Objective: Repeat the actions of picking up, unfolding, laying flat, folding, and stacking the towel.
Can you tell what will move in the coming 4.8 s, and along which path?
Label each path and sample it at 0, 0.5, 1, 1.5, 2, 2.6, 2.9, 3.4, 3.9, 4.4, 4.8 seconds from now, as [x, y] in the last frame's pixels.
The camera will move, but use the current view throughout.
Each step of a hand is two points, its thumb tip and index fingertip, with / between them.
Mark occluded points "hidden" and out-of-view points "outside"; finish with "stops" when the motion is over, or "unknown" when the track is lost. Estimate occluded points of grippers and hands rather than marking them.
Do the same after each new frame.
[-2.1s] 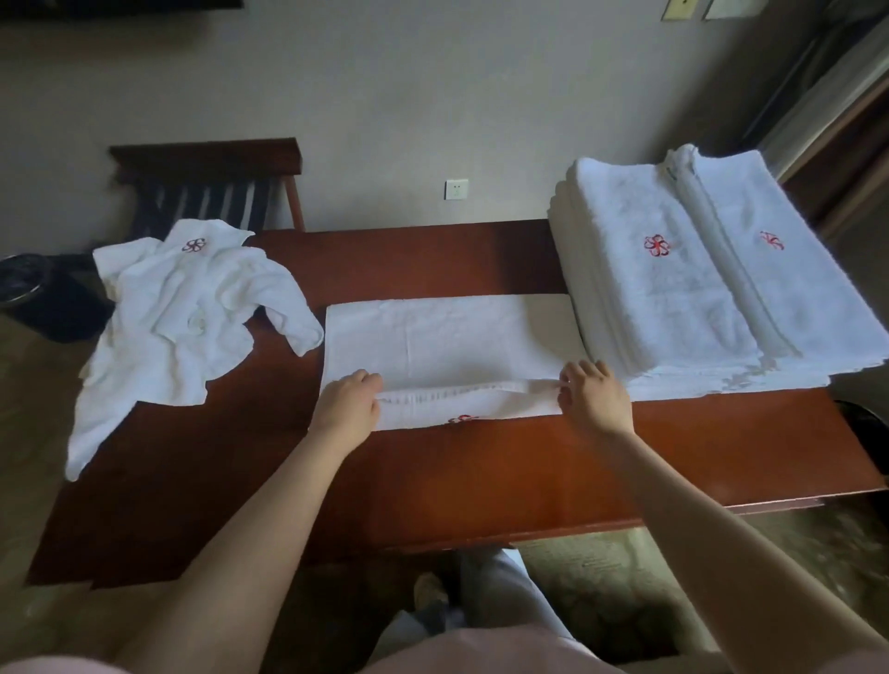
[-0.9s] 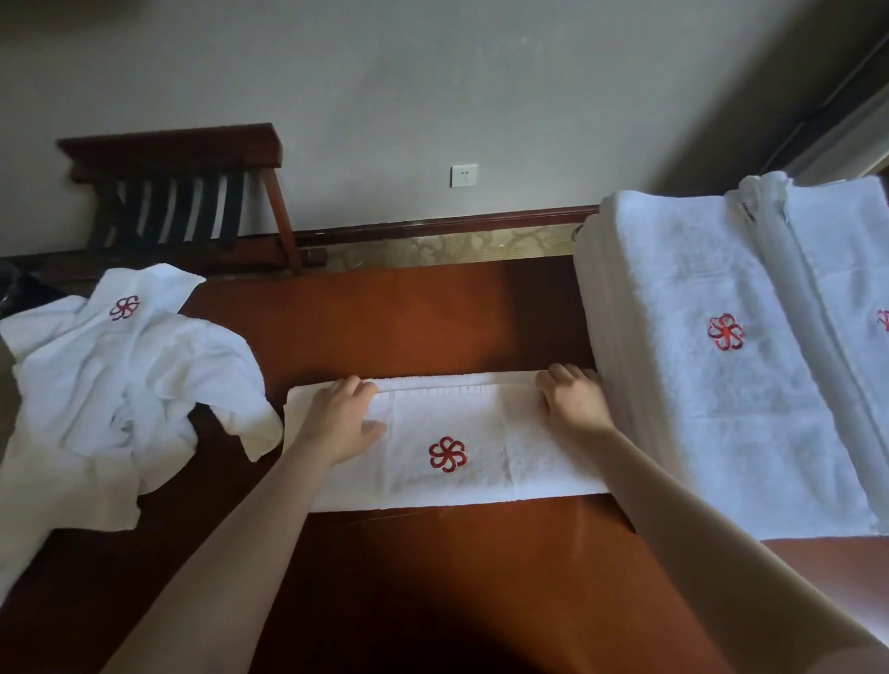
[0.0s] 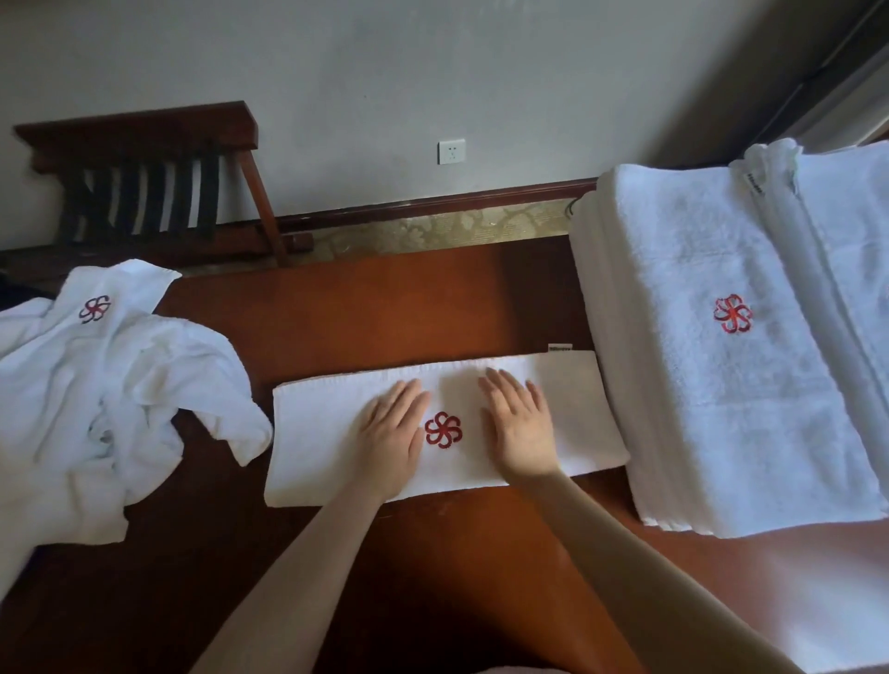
white towel with red flower logo: [444, 428] [444, 428] [444, 428] [444, 428] [443, 489] [414, 518] [414, 522] [416, 535] [533, 437] [817, 314] [818, 360]
left hand: [418, 424]/[423, 399] [419, 429]/[416, 391] [368, 428]/[361, 392] [292, 436]/[268, 407] [302, 522]/[299, 472] [268, 559]/[260, 511] [267, 569]/[265, 526] [287, 543]/[286, 500] [410, 410]/[417, 358] [788, 153]/[835, 122] outside
right hand: [490, 407]/[487, 383] [536, 406]/[544, 367] [445, 427]/[443, 385] [446, 428]/[444, 384] [437, 495]/[435, 449] [560, 516]/[564, 467] [557, 527]/[542, 468] [550, 531]/[535, 479] [701, 455]/[698, 387] outside [813, 486]/[819, 458]

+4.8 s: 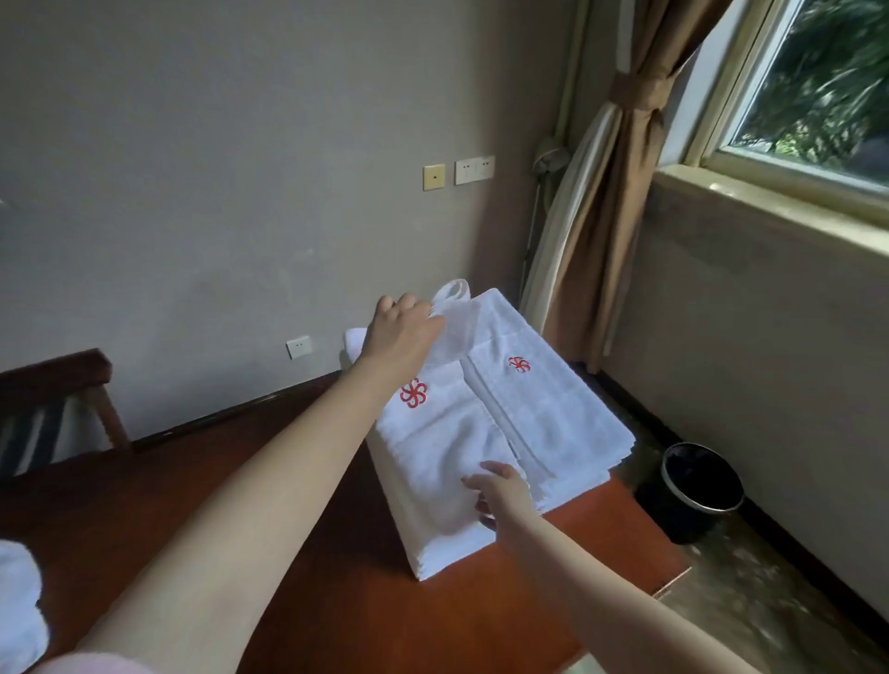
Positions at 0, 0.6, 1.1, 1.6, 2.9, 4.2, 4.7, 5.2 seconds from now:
left hand: [405, 333]/[431, 323] [400, 357]/[430, 346] [378, 339]/[409, 323] [365, 303]/[388, 288] [387, 371]/[377, 352] [434, 496]/[405, 444] [433, 496]/[401, 452] [239, 477]/[237, 479]
right hand: [462, 483]/[475, 467] [470, 493]/[488, 477] [445, 381]/[475, 350] [420, 328]/[427, 318] [429, 356]/[428, 326] [471, 456]/[462, 430] [467, 450]/[458, 419] [301, 466]/[295, 466]

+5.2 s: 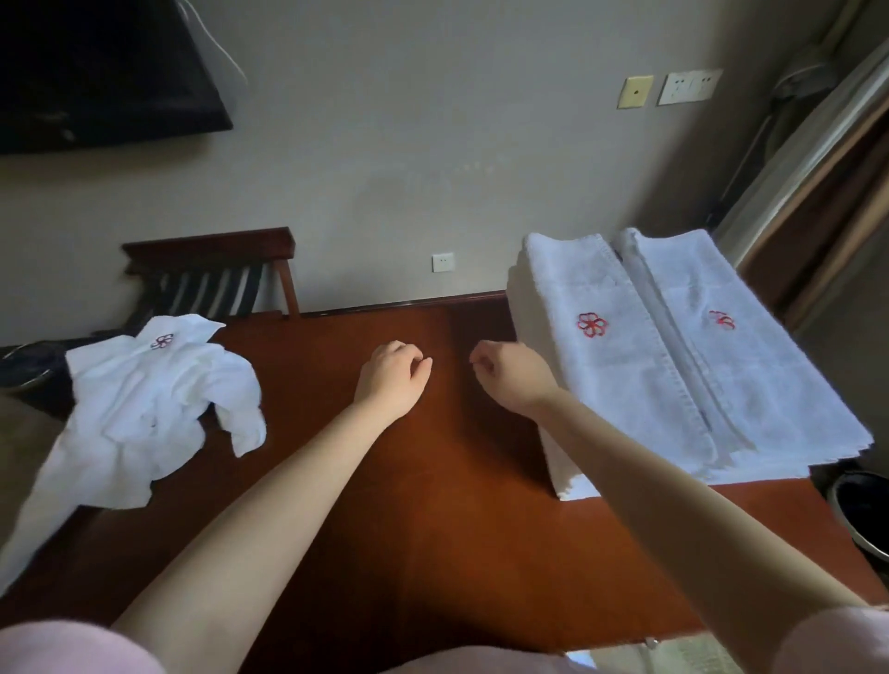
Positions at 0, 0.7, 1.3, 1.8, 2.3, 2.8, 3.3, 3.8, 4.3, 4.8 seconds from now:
white towel with red flower logo: [153, 403] [180, 398] [178, 387] [240, 397] [323, 434] [398, 474] [353, 482] [378, 501] [368, 487] [336, 463]
crumpled white towel: [56, 486] [56, 486] [56, 486] [56, 486] [56, 486] [56, 486] [56, 486] [164, 432] [160, 414] [152, 429]
left hand: [425, 355]/[418, 357] [124, 409]/[102, 400] [125, 363]/[130, 372] [195, 365]/[191, 395] [274, 361]/[286, 367] [385, 460]/[377, 471] [259, 432]/[259, 424] [291, 417]/[303, 417] [252, 387]/[259, 382] [302, 414]/[307, 416]
right hand: [482, 359]/[473, 359] [231, 389]/[235, 373] [194, 361]/[206, 374] [218, 344]/[213, 349] [341, 320]/[349, 319] [504, 441]/[502, 433] [347, 462]/[358, 402] [398, 477]/[408, 447] [288, 466]/[299, 426] [356, 359]/[372, 371]

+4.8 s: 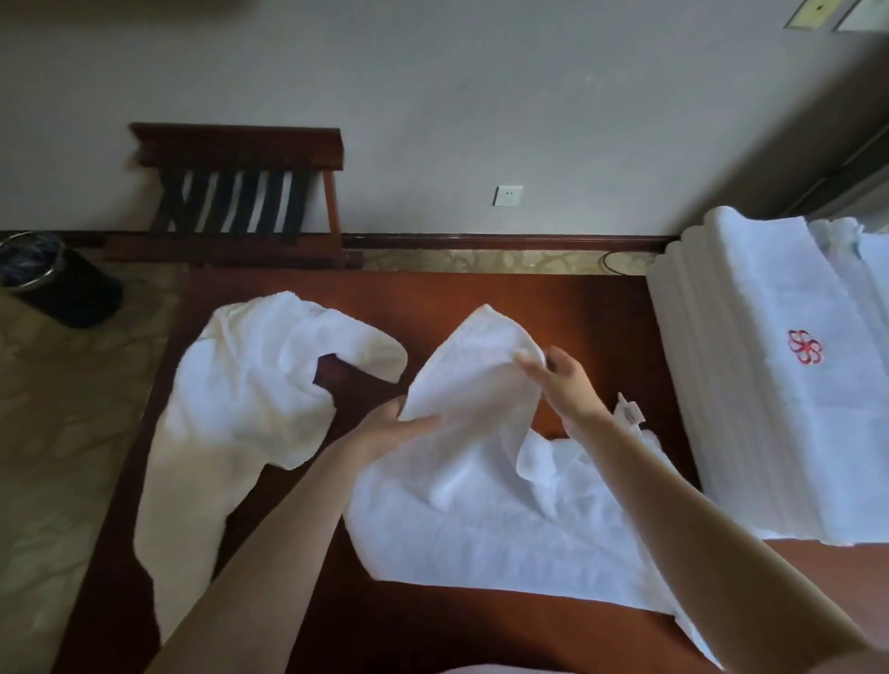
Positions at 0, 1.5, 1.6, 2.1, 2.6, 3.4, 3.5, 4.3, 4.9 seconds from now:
white towel with red flower logo: [500, 486] [536, 399] [539, 403] [521, 408] [519, 426] [613, 469] [599, 484] [566, 504] [566, 504]
left hand: [447, 416]/[426, 402] [523, 463]/[510, 411] [511, 453]/[507, 402] [502, 475]/[482, 465] [451, 546]/[453, 521] [520, 594]/[524, 619] [526, 651]/outside [529, 644]/[510, 645] [448, 396]/[441, 403]
right hand: [515, 355]/[533, 372] [608, 462]/[610, 462] [599, 489]/[603, 475] [582, 503]/[575, 513] [617, 530]/[619, 536] outside [829, 628]/[836, 627] [701, 667]/[696, 641] [605, 408]/[606, 401]

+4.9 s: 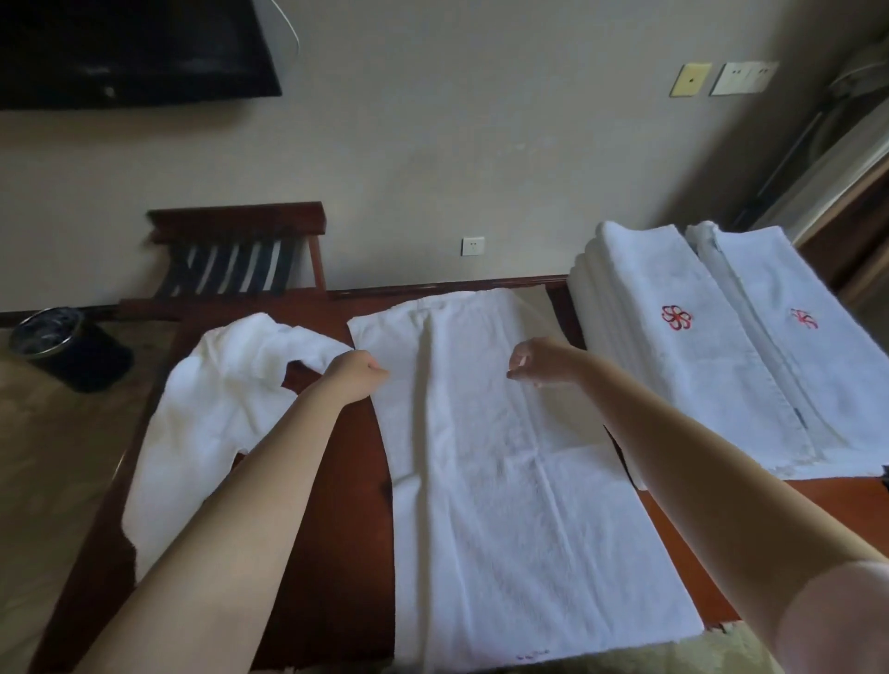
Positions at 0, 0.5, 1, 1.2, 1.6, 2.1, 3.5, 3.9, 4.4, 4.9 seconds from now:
white towel with red flower logo: [500, 472] [491, 460] [488, 450] [489, 450] [487, 446] [480, 433] [473, 460] stops
left hand: [382, 373]/[376, 379] [372, 322]/[363, 331] [377, 315]/[365, 307] [379, 327]/[368, 318] [363, 327]/[364, 318] [348, 283]/[345, 277] [368, 387]/[376, 385] [406, 392]/[416, 383] [379, 399]/[390, 390] [364, 381]/[372, 374]
right hand: [508, 372]/[514, 370] [493, 318]/[497, 319] [497, 296]/[495, 275] [497, 300]/[493, 286] [515, 289]/[511, 286] [526, 287]/[530, 279] [558, 383]/[550, 385] [552, 384]/[543, 380] [559, 394]/[546, 391] [562, 404]/[554, 394]

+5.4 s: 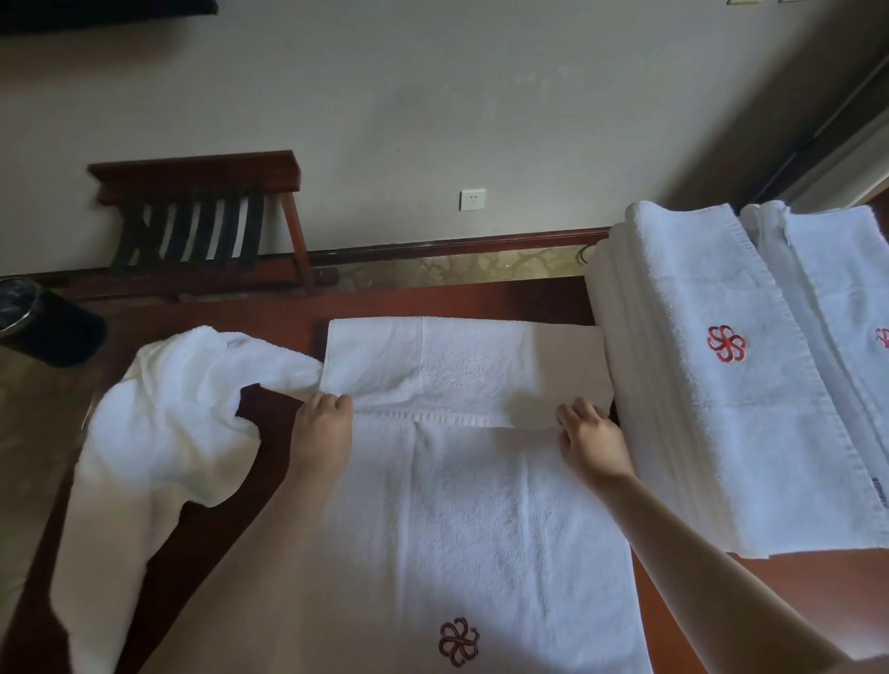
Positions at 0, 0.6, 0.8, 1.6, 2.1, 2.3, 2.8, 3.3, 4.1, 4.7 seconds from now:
white towel with red flower logo: [465, 484] [462, 492] [462, 492] [462, 492] [462, 492] [462, 492] [463, 483] [457, 460] [456, 486] [461, 488]
left hand: [320, 440]/[337, 431] [415, 363]/[421, 349] [429, 354]/[433, 333] [446, 351]/[449, 339] [383, 323]/[376, 303] [379, 321]/[375, 300] [371, 326]/[367, 315] [350, 294]/[347, 297] [313, 433]/[316, 432] [327, 524]/[339, 503]
right hand: [576, 443]/[570, 433] [517, 382]/[508, 363] [486, 362]/[486, 333] [487, 343]/[484, 316] [483, 346]/[482, 327] [480, 347]/[481, 325] [544, 337]/[554, 319] [572, 313]/[579, 316] [591, 447]/[587, 442] [586, 542]/[575, 511]

